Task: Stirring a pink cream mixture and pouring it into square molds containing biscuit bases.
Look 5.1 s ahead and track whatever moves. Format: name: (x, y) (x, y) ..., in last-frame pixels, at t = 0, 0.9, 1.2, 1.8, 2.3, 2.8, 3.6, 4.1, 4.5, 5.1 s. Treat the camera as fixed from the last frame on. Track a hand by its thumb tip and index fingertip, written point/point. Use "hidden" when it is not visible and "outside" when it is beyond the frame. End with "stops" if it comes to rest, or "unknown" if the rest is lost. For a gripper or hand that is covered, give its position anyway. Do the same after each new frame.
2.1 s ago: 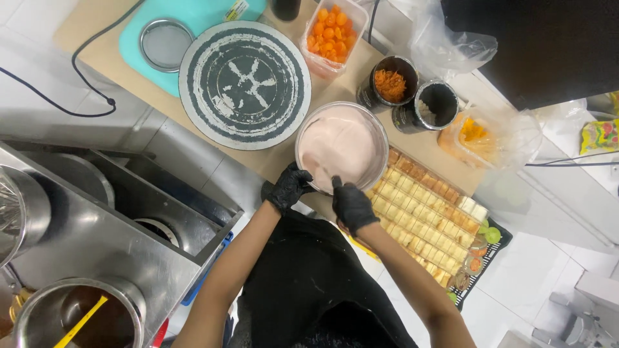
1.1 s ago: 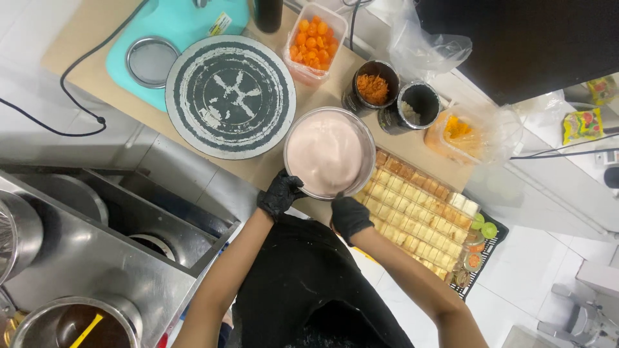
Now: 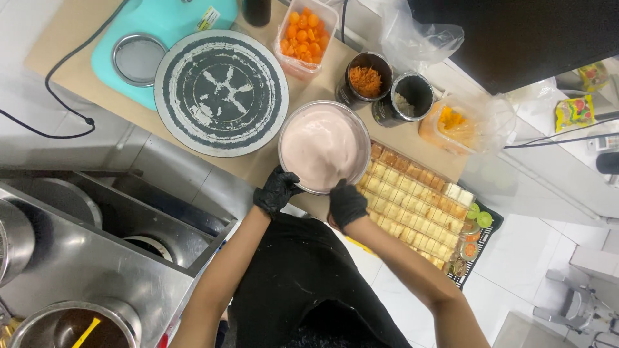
green-handled spatula: (339, 176) (359, 138) (337, 190) (321, 180) (332, 156) (328, 186) (318, 175) (327, 133) (349, 191) (322, 175)
right hand: (334, 192)/(339, 181) (378, 148)/(378, 147) (348, 188)/(352, 194) (336, 196)/(328, 180) (336, 187)/(334, 171) (337, 196)/(337, 184) (332, 191)/(329, 174) (358, 146)/(351, 141) (361, 190)/(358, 196) (336, 194)/(332, 177)

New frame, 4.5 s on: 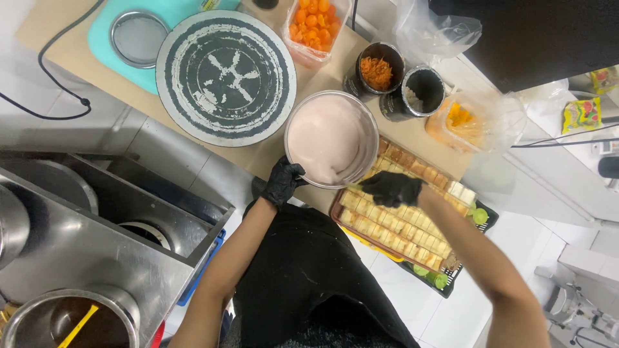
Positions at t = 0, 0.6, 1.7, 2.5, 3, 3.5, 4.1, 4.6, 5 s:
green-handled spatula: (352, 186) (325, 167) (318, 172) (318, 138) (324, 145) (325, 134) (307, 148) (328, 136) (334, 140)
left hand: (301, 170)/(303, 155) (300, 169)/(301, 157) (293, 158)/(291, 154) (299, 169)/(302, 162) (294, 158)/(293, 157) stops
right hand: (365, 185)/(361, 191) (338, 188)/(335, 170) (339, 182)/(331, 180) (316, 165)/(313, 158) (324, 166)/(323, 155) (318, 160)/(318, 149) (316, 170)/(315, 160) (327, 166)/(326, 165) (334, 169)/(334, 155)

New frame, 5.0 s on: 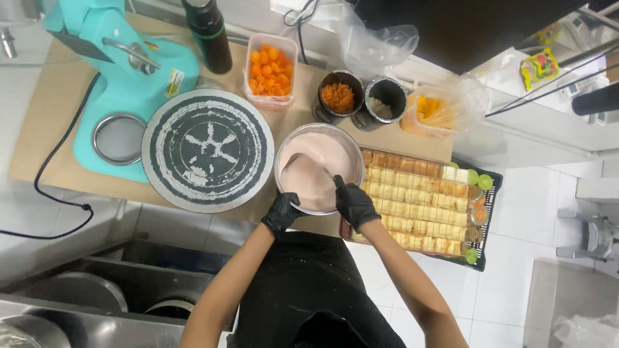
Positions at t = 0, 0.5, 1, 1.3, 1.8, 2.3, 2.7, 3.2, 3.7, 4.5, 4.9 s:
steel bowl of pink cream: (319, 169) (314, 172) (323, 184) (339, 184) (372, 185) stops
green-handled spatula: (326, 172) (343, 183) (385, 162) (422, 180) (434, 195) (441, 221) (440, 216) (441, 217) (437, 220) stops
left hand: (298, 197)/(295, 200) (295, 203)/(294, 208) (309, 230)/(304, 220) (326, 237)/(320, 227) (354, 236)/(324, 201) (351, 238)/(327, 205) (351, 237)/(324, 207) (357, 242)/(326, 209) (356, 241)/(324, 212) stops
right hand: (335, 198)/(331, 185) (353, 201)/(348, 186) (418, 176)/(407, 164) (456, 203)/(445, 186) (470, 225)/(465, 214) (472, 248)/(464, 231) (467, 244)/(460, 227) (468, 245)/(461, 228) (463, 246)/(458, 230) (468, 250)/(461, 233) (471, 249)/(464, 233)

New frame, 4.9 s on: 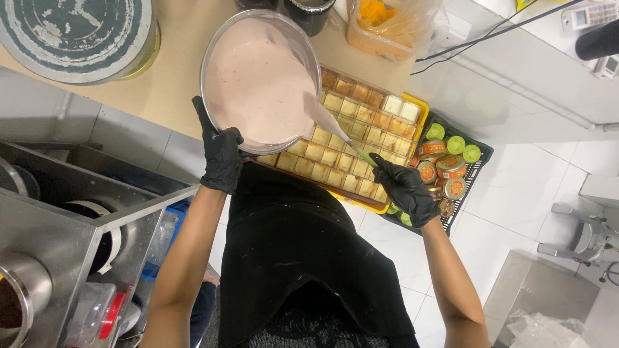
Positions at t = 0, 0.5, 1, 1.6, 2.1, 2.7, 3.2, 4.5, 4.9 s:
steel bowl of pink cream: (260, 82) (258, 80) (258, 82) (252, 83) (250, 101) (247, 99) (246, 100) (247, 106) (248, 105)
green-handled spatula: (350, 142) (351, 144) (361, 149) (346, 155) (339, 132) (336, 143) (336, 149) (337, 164) (337, 162)
left hand: (235, 137)/(198, 100) (235, 136)/(196, 96) (235, 138)/(198, 97) (233, 141)/(193, 102) (227, 157)/(187, 115) (226, 158)/(183, 114) (225, 158)/(183, 117) (225, 160)/(185, 123) (226, 159)/(187, 122)
right hand: (379, 177)/(375, 159) (380, 178)/(375, 158) (394, 180)/(383, 166) (380, 185)/(376, 169) (365, 163)/(361, 144) (364, 172)/(360, 154) (365, 178)/(361, 160) (367, 191)/(361, 173) (368, 191)/(363, 172)

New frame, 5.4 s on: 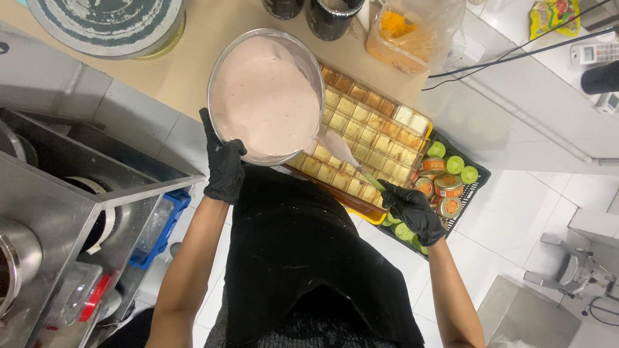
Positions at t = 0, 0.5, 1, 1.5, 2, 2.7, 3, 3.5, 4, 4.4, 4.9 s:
steel bowl of pink cream: (266, 97) (269, 95) (265, 104) stops
green-handled spatula: (360, 169) (348, 175) (345, 157) (337, 163) (339, 155) (342, 168) (338, 158) (341, 165) (342, 169) stops
right hand: (390, 198)/(383, 186) (376, 200)/(372, 185) (370, 193)/(368, 176) (359, 196)/(358, 179) (362, 186)/(361, 169) (369, 197)/(363, 178) (363, 191)/(360, 174) (365, 195)/(362, 178) (367, 199)/(362, 181) (363, 197)/(361, 180) (365, 201)/(365, 185)

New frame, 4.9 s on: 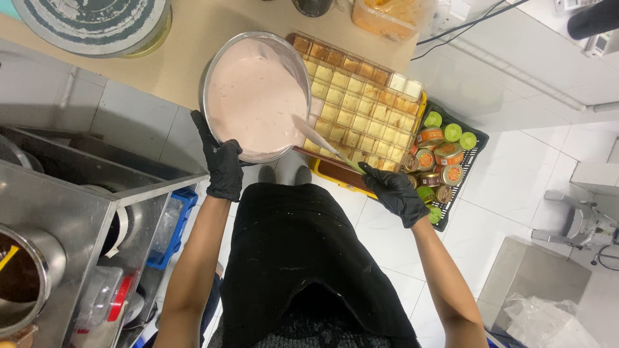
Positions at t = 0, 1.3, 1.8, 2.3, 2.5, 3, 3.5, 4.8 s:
steel bowl of pink cream: (256, 98) (253, 99) (254, 98) (257, 84) (266, 81) (299, 84) stops
green-handled spatula: (338, 154) (343, 159) (339, 153) (342, 159) (357, 141) (371, 133) (376, 135) (366, 148)
left hand: (236, 150)/(195, 113) (234, 152)/(194, 115) (234, 150)/(195, 116) (239, 138)/(199, 105) (245, 134)/(207, 98) (269, 131)/(235, 89) stops
right hand: (365, 182)/(364, 166) (371, 189)/(368, 174) (363, 174)/(359, 162) (371, 177)/(365, 164) (387, 172)/(381, 159) (390, 164)/(390, 148) (395, 169)/(395, 153) (389, 180)/(388, 168)

